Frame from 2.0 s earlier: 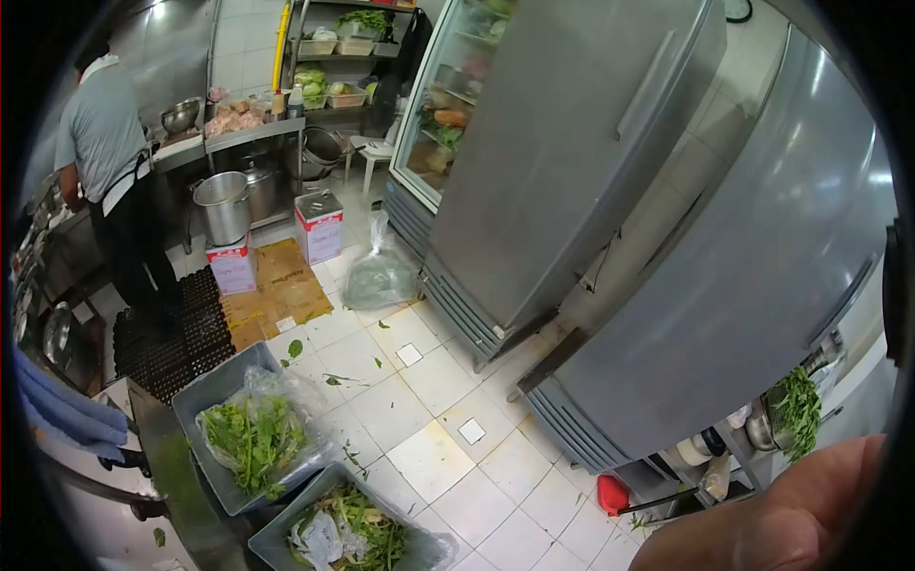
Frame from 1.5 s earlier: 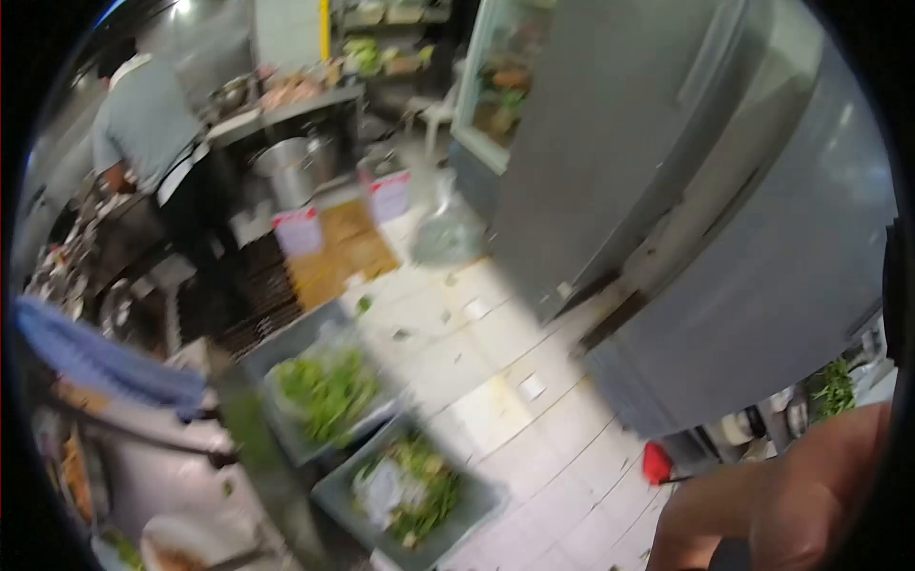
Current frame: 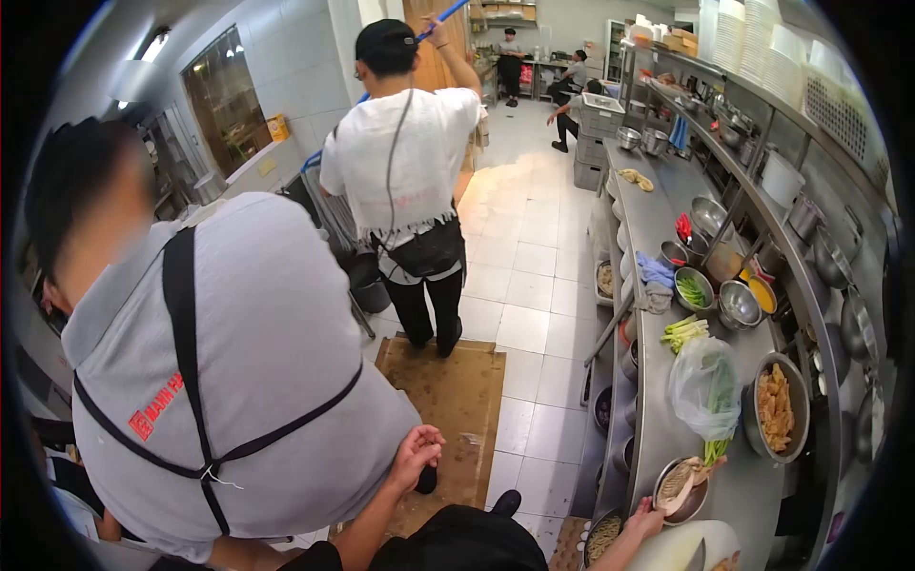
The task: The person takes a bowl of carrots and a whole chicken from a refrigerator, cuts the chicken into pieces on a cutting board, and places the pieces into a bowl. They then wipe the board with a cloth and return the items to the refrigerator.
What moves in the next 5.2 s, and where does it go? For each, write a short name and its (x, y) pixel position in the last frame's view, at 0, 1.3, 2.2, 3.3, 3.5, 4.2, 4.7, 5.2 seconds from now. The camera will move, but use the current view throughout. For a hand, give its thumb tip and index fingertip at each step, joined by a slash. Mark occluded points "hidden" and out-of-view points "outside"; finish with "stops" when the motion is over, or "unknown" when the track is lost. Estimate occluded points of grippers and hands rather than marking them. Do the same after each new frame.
small steel bowl with chicken piece: (681, 490) (632, 245) (677, 194) stops
golden cooked chicken half: (726, 562) (726, 562) (726, 562) (726, 562) (726, 562) outside outside outside
cleaver with wooden handle: (696, 557) (696, 557) (696, 557) (696, 557) (696, 557) outside outside outside
left hand: (435, 446)/(434, 432) (424, 450)/(425, 451) (488, 364)/(488, 365) (693, 448)/(708, 446) (734, 500)/(748, 498) outside (699, 558)/(697, 568) (697, 563)/(715, 565)
right hand: (661, 504)/(657, 501) (631, 248)/(630, 249) (580, 293)/(575, 291) outside outside outside outside outside

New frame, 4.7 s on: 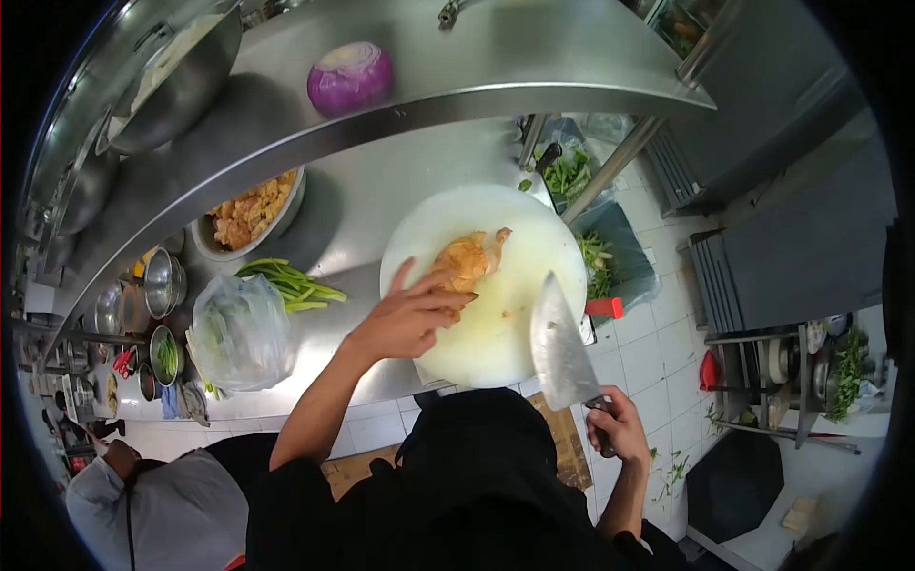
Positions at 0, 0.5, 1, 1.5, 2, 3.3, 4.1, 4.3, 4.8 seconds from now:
golden cooked chicken half: (466, 261) (465, 272) (454, 287) (452, 283) (458, 279) (460, 238) stops
cleaver with wooden handle: (566, 357) (592, 303) (471, 277) (441, 278) (456, 272) (615, 312) (486, 303) stops
left hand: (431, 324)/(447, 318) (439, 317)/(442, 278) (428, 328)/(430, 304) (430, 328)/(431, 305) (441, 325)/(434, 295) (376, 278)/(342, 235) (322, 522)/(308, 517) (304, 536)/(295, 536) (282, 542)/(281, 543)
right hand: (591, 412)/(592, 396) (598, 364)/(603, 359) (514, 292)/(527, 287) (482, 297)/(494, 287) (508, 301)/(517, 298) (637, 344)/(642, 341) (503, 342)/(493, 328) (318, 488)/(317, 491) (266, 455)/(287, 469)

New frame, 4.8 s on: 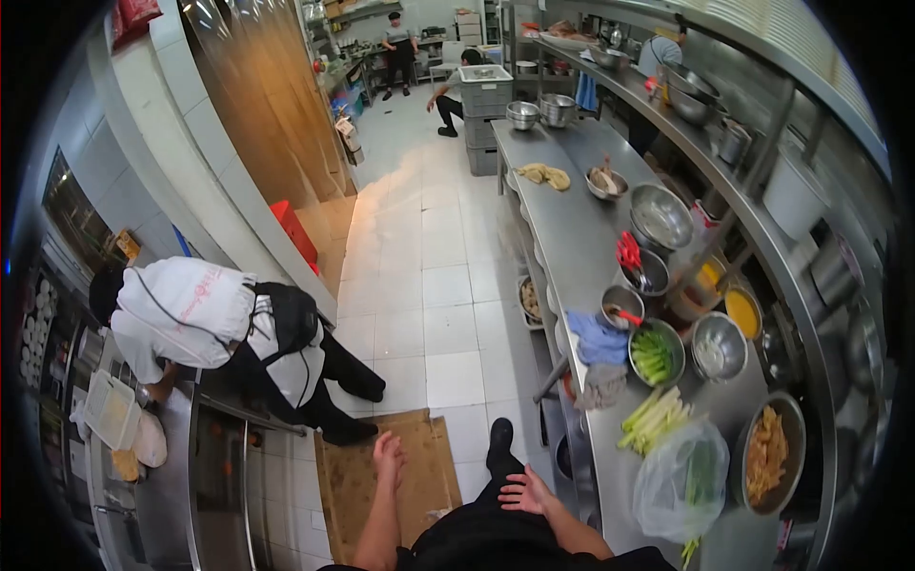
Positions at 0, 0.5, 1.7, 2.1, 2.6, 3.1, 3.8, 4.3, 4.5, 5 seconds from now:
small steel bowl: (558, 104) (558, 104) (564, 114) (565, 104) (554, 153) (416, 362) (438, 462) (397, 550) outside (662, 552)
left hand: (394, 442)/(390, 435) (398, 443)/(400, 444) (412, 244)/(412, 249) (399, 215)/(398, 220) (423, 188)/(425, 191) (472, 217)/(474, 220) (536, 389)/(545, 402) outside outside outside
right hand: (528, 463)/(505, 479) (474, 275)/(470, 284) (573, 109)/(580, 113) (573, 90)/(574, 88) (539, 143)/(540, 145) (399, 350)/(402, 354) (415, 449)/(417, 448) (389, 533)/(391, 533) outside outside

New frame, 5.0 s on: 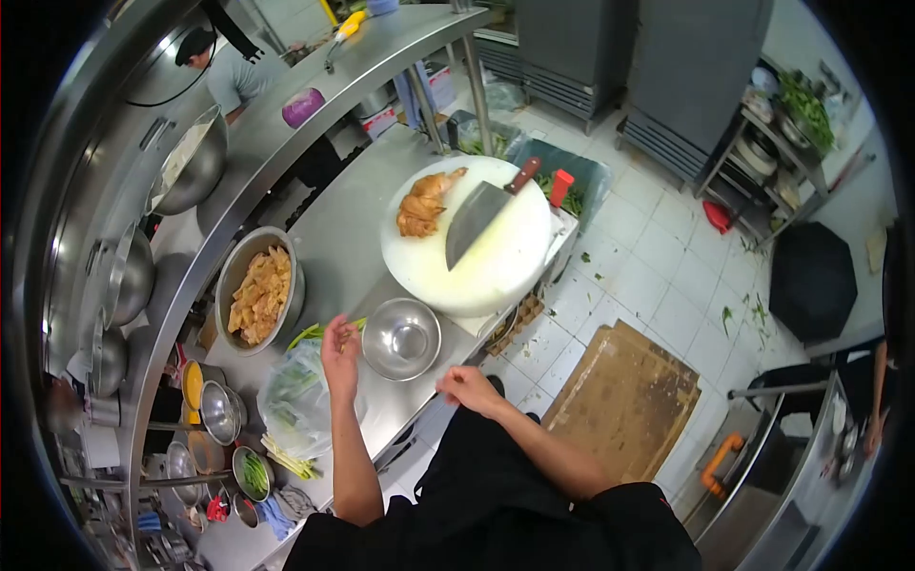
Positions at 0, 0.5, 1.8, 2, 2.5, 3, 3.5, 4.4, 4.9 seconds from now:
golden cooked chicken half: (423, 204) (426, 200) (348, 287) (370, 303) (378, 331) (420, 354) (412, 135) (368, 6) hidden
cleaver with wooden handle: (482, 214) (482, 214) (494, 199) (452, 196) (453, 206) stops
small steel bowl: (400, 338) (400, 338) (400, 338) (400, 338) (381, 342) (424, 366) (426, 142) (365, 29) hidden
left hand: (356, 329)/(346, 315) (428, 204)/(408, 204) (363, 304)/(349, 296) (377, 325)/(365, 314) (354, 350)/(346, 354) (402, 387)/(405, 384) (402, 301)/(383, 282) (438, 437)/(422, 430) (297, 499)/(277, 501)
right hand: (442, 379)/(448, 388) (556, 234)/(549, 225) (566, 199)/(563, 189) (510, 201)/(506, 198) (517, 222)/(507, 215) (496, 318)/(472, 300) (489, 146)/(477, 115) (508, 175)/(504, 156) (597, 326)/(603, 329)

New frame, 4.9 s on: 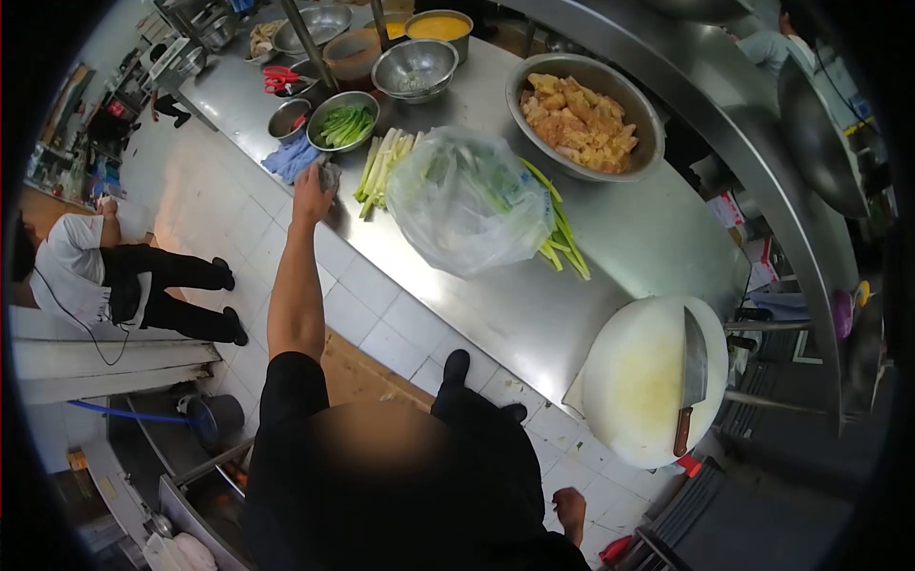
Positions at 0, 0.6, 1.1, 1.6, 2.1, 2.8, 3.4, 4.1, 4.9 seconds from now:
grey cloth: (326, 181) (350, 226) (507, 308) (574, 379) (624, 218) (671, 182) (655, 173) (670, 180) (685, 205)
left hand: (325, 186)/(315, 160) (351, 244)/(347, 220) (525, 308)/(524, 282) (571, 381)/(578, 361) (636, 232)/(642, 211) (676, 179)/(672, 171) (665, 175)/(659, 160) (668, 184)/(677, 178) (695, 214)/(698, 196)
right hand: (557, 494)/(554, 498) (532, 513)/(526, 514) (504, 527)/(500, 527) (514, 514)/(508, 514) (646, 463)/(651, 464) (656, 435)/(666, 438) (656, 431)/(666, 433) stops

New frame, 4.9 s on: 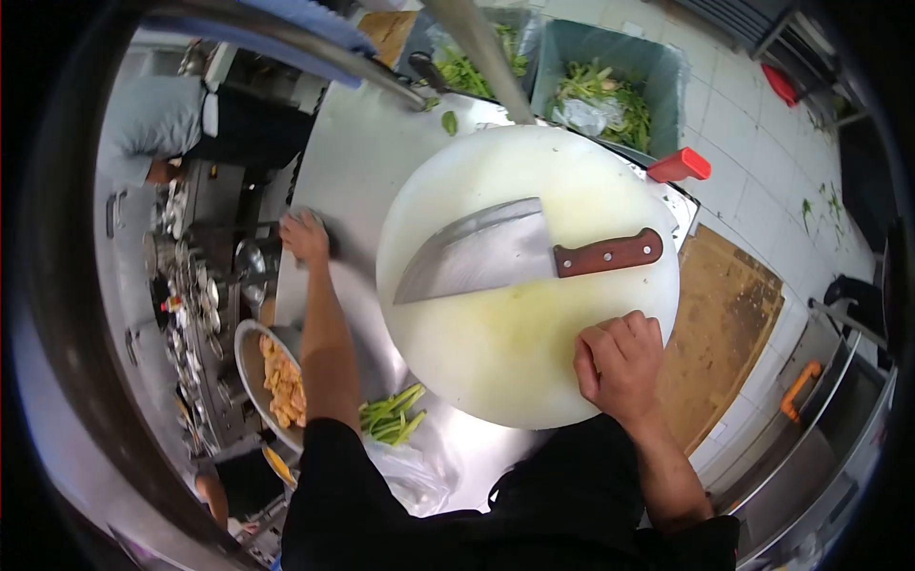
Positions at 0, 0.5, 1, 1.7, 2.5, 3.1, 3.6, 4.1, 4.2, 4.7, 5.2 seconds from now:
grey cloth: (307, 228) (392, 181) (431, 109) (376, 145) (435, 382) (451, 463) (463, 413) (450, 383) (481, 411) (493, 457) (469, 398)
left hand: (309, 210)/(289, 211) (402, 189)/(410, 162) (426, 131)/(452, 108) (376, 156)/(379, 129) (453, 371)/(439, 348) (444, 465)/(420, 463) (470, 400)/(436, 404) (446, 384)/(442, 363) (483, 404)/(486, 389) (476, 456)/(460, 439) (481, 402)/(469, 383)
right hand: (589, 343)/(590, 337) (587, 343)/(588, 337) (589, 344)/(592, 340) (590, 342)/(589, 342) (576, 355)/(577, 357) (575, 356)/(578, 359) (576, 360)/(579, 360) (603, 446)/(602, 450) (606, 451)/(607, 455) (629, 395)/(630, 410) (615, 379)/(613, 392)

